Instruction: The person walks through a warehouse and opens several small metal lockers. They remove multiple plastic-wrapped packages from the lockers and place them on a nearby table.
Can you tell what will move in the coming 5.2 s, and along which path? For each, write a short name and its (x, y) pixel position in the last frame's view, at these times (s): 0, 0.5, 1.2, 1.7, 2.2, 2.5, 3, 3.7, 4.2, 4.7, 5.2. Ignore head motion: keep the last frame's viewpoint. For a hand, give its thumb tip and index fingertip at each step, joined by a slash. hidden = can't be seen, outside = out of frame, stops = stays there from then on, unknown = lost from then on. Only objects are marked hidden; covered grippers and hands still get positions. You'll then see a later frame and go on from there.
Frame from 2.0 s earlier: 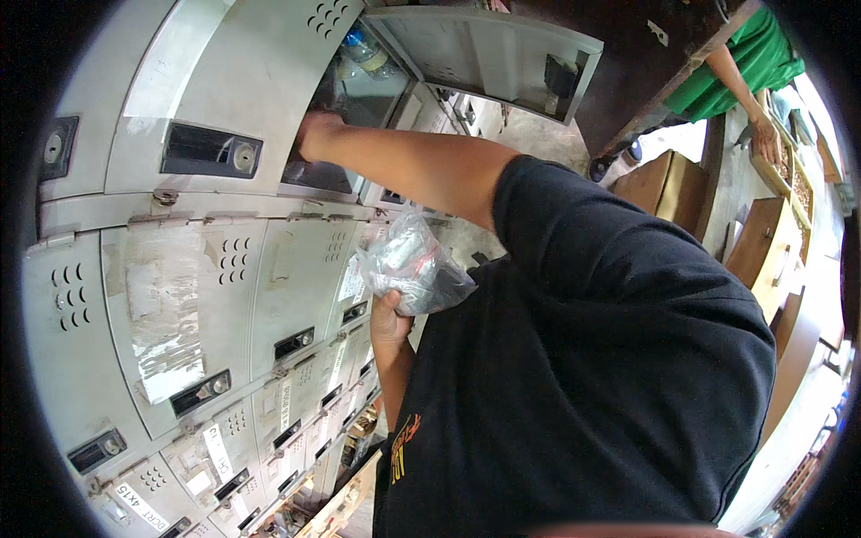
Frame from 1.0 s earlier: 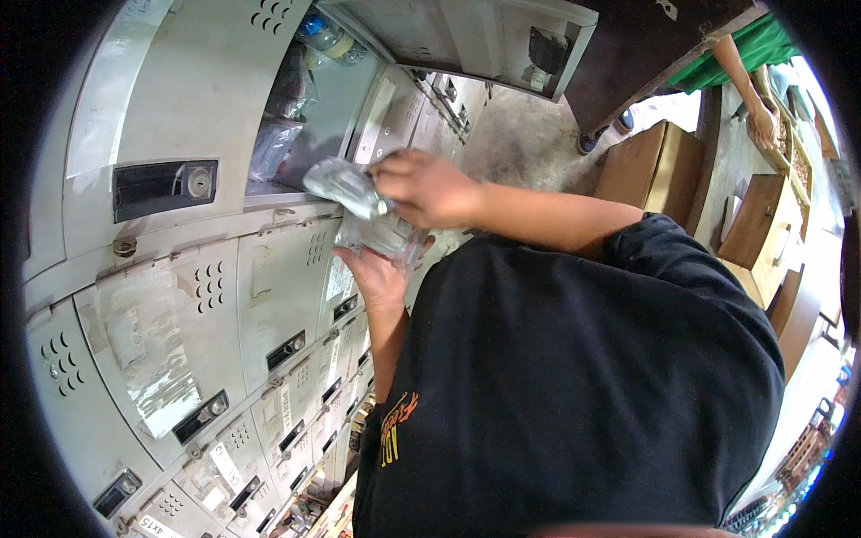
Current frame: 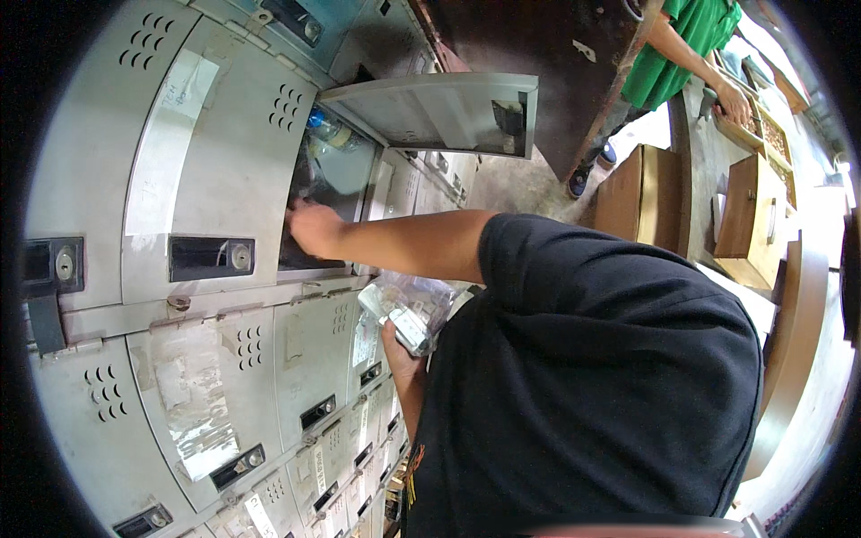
clear bag of metal parts: (417, 303) (425, 278) (433, 277) hidden hidden hidden hidden hidden hidden hidden hidden
small clear packet of hardware: (400, 320) (404, 296) (406, 288) hidden hidden hidden hidden hidden hidden hidden hidden
large labeled zip bag of hardware: (321, 221) (352, 205) (373, 216) (389, 285) (401, 301) (406, 297) (406, 292) (456, 248) (480, 237) (487, 231) (508, 232)
small zip bag with white label: hidden hidden hidden hidden hidden hidden (302, 205) (302, 205) (302, 205) (268, 225) (493, 203)
left hand: (384, 316)/(399, 300) (388, 292)/(401, 273) (386, 277)/(404, 250) (381, 285)/(410, 249) (374, 300)/(397, 269) (366, 306)/(387, 278) (379, 295)/(402, 274) (419, 260)/(426, 249) (307, 178)/(262, 206) (275, 207)/(267, 214) (461, 270)/(443, 233)
right hand: (297, 227)/(287, 209) (366, 183)/(365, 177) (386, 201)/(383, 198) (419, 271)/(416, 252) (418, 290)/(401, 222) (426, 296)/(407, 236) (420, 284)/(398, 227) (478, 197)/(445, 211) (500, 194)/(470, 202) (510, 176)/(482, 185) (500, 190)/(474, 197)

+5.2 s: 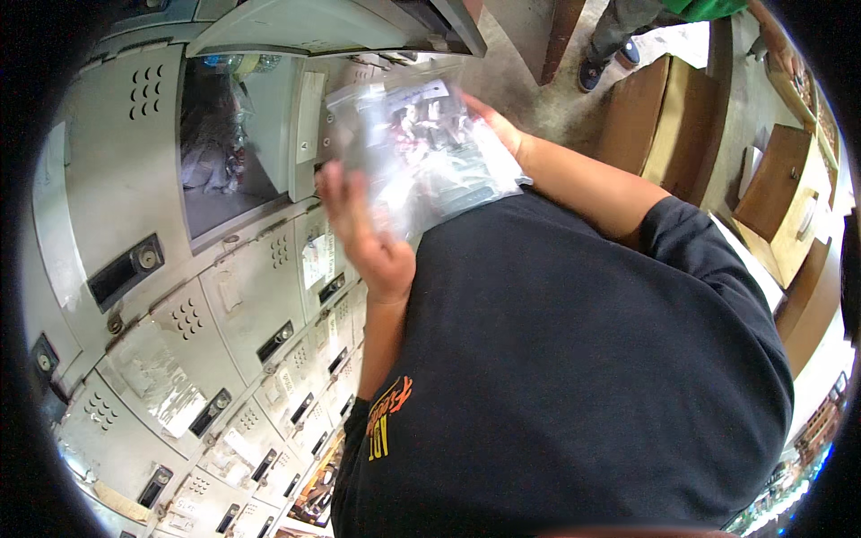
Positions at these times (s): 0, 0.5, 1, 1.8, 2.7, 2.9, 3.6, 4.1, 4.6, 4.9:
large labeled zip bag of hardware: (444, 155) (449, 150) (470, 169) (487, 147) (502, 159) (512, 159) (510, 168) (509, 161) (487, 177) (482, 180)
small zip bag with white label: (366, 155) (416, 180) (442, 192) (474, 168) (501, 180) (516, 182) (488, 193) (474, 179) (467, 175) (463, 173)
clear bag with blue handwritten label: hidden hidden hidden hidden hidden hidden hidden hidden (240, 130) (226, 151)
left hand: (377, 211)/(346, 173) (446, 262)/(440, 211) (204, 120)/(176, 150) (209, 119)/(194, 121) (208, 105)/(193, 111) (208, 102)/(192, 111) (244, 117)/(232, 135) (268, 144)/(259, 148) (244, 144)/(231, 138) (219, 167)/(204, 167)
right hand: (446, 94)/(411, 105) (452, 114)/(417, 126) (484, 127)/(451, 135) (502, 112)/(461, 118) (520, 138)/(485, 140) (525, 148)/(491, 151) (523, 144)/(485, 153) (518, 134)/(480, 147) (502, 138)/(460, 154) (498, 138)/(457, 152)

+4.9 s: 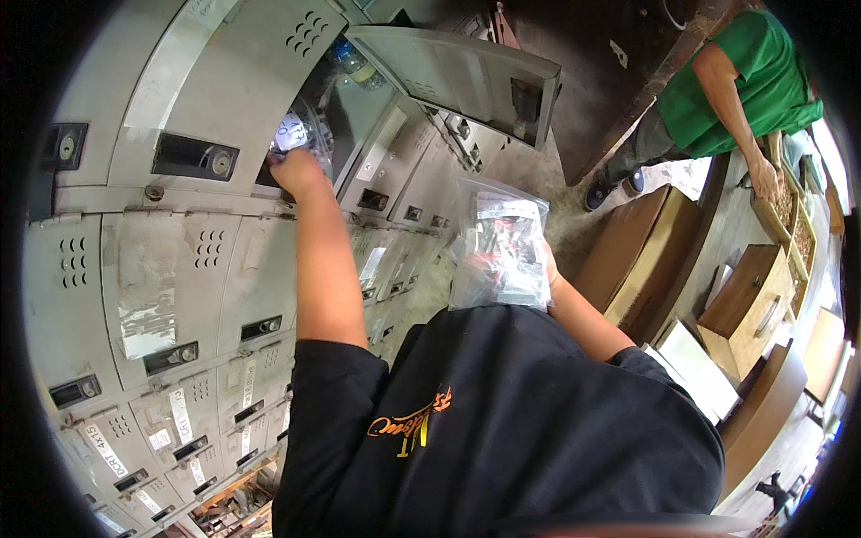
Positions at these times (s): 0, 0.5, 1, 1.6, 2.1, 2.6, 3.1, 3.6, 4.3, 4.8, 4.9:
large labeled zip bag of hardware: (502, 249) (509, 246) (512, 246) (472, 207) (326, 150) (329, 132) (299, 155) stops
small zip bag with white label: (462, 256) (457, 251) (457, 251) (457, 251) (457, 251) (457, 251) (457, 251) (457, 251) (457, 250) (473, 309) (475, 316)
left hand: (287, 144)/(273, 137) (307, 155)/(310, 139) (299, 137)/(280, 137) (450, 227)/(430, 201) (390, 203)/(331, 183) (338, 144)/(303, 138) (445, 268)/(451, 266) (453, 274)/(453, 278) (467, 261)/(458, 253) (463, 309)/(468, 310) (462, 318)/(466, 320)
right hand: (523, 220)/(489, 220) (536, 223)/(501, 220) (533, 222)/(497, 223) (505, 171)/(467, 176) (305, 74)/(276, 94) (320, 104)/(329, 88) (494, 285)/(495, 288) (473, 298)/(466, 300) (451, 327)/(448, 328) (480, 323)/(466, 317) (485, 319)/(473, 308)

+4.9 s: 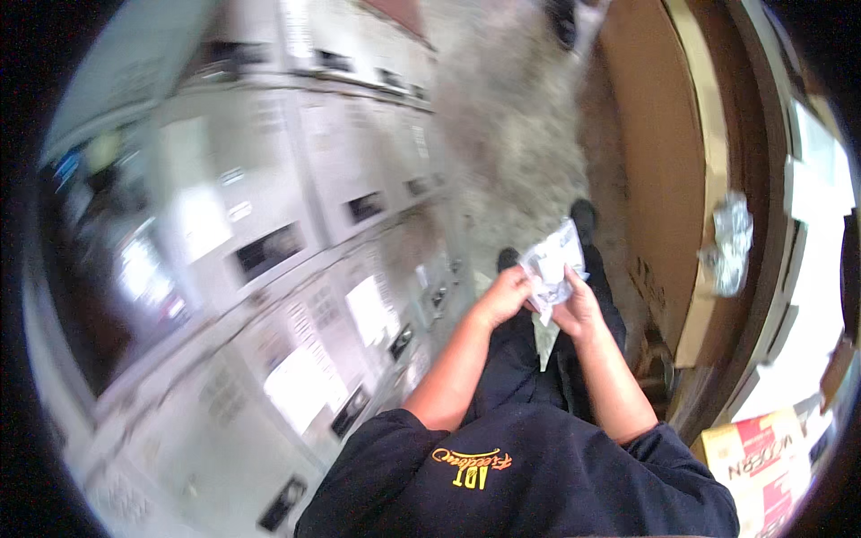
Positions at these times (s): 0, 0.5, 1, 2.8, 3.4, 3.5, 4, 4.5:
gray locker door labeled Logo: (121, 67) (121, 67) (121, 67) (121, 67) (121, 67) (121, 67) (121, 67) (95, 261)
small zip bag with white label: (552, 266) (234, 180) hidden hidden hidden hidden hidden hidden
crumpled clear plastic package: (729, 243) (729, 243) (729, 243) (506, 170) (198, 239) (171, 251) (102, 288) (86, 330)
left hand: (538, 278)/(545, 274) (434, 348)/(443, 339) (237, 260)/(222, 236) (372, 280)/(379, 280) (203, 313)/(170, 288) (173, 298)/(156, 279) (118, 282)/(123, 291) (329, 346)/(326, 323)
right hand: (568, 261)/(542, 256) (215, 198)/(232, 166) unknown

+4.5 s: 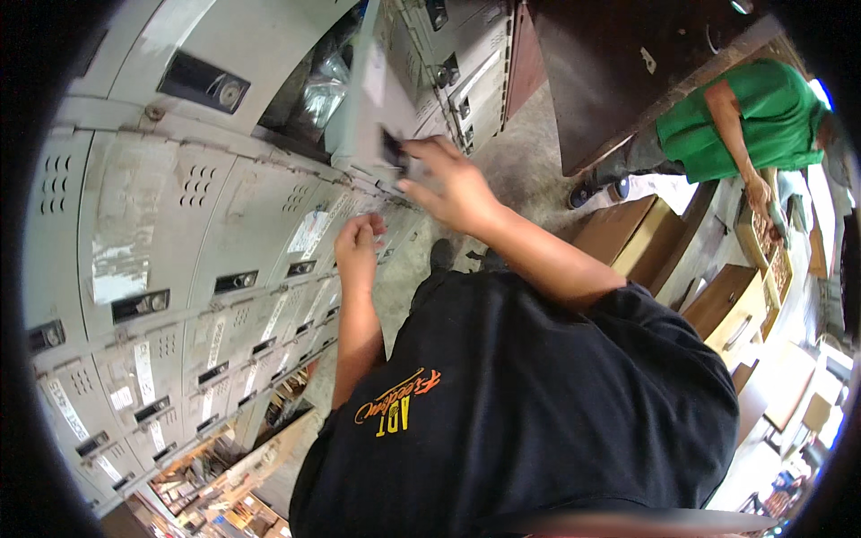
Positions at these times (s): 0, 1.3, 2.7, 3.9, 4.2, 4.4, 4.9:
gray locker door labeled Logo: (377, 94) (354, 80) stops
gray locker door with tape mark: (256, 229) (256, 229) (248, 235) (309, 239) (309, 240) (295, 249) (289, 264)
left hand: (368, 223)/(376, 214) (399, 289)/(405, 275) (317, 454)/(332, 462) (323, 342)/(327, 337) (326, 343)/(331, 342) (340, 355)/(346, 348) (358, 356)/(359, 322)
right hand: (405, 185)/(407, 143) (366, 152)/(364, 138) (271, 298)/(258, 271) (340, 322)/(346, 299) (348, 325)/(354, 297) (335, 331)/(340, 303) (334, 336)/(335, 308)

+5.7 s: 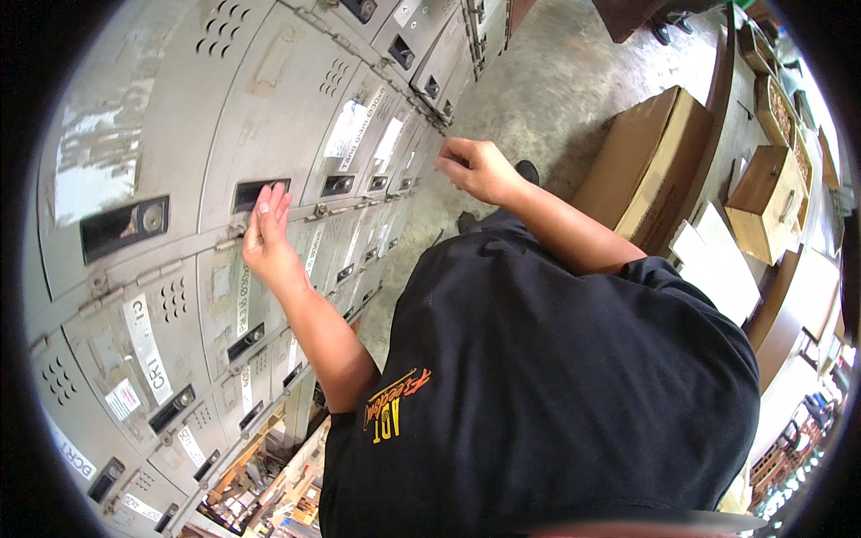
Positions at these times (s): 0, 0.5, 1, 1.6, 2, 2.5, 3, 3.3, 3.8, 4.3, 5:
gray locker door labeled Tăng giảm Ø30x8: (350, 134) (357, 129) (411, 137) (446, 105) (449, 128) (343, 132) stops
plain gray locker door: hidden hidden hidden hidden hidden (426, 67) (426, 67) (426, 65) (462, 60) (487, 40) (478, 29)
left hand: (262, 202)/(266, 188) (304, 217)/(304, 200) (294, 231)/(298, 216) (279, 201)/(276, 190) (317, 242)/(320, 245) (326, 184)/(325, 176) (407, 232)/(404, 223) (417, 235)/(413, 225) (399, 218)/(398, 215) (434, 174)/(429, 162) (452, 85)/(426, 74)
right hand: (437, 166)/(443, 163) (342, 211)/(337, 185) (447, 204)/(449, 178) (513, 128)/(514, 109) (483, 161)/(487, 139) (462, 207)/(463, 202) (485, 135)/(486, 132) (427, 108)/(431, 88) (486, 106)/(492, 87) (529, 85)/(532, 81) (517, 88)/(519, 87)

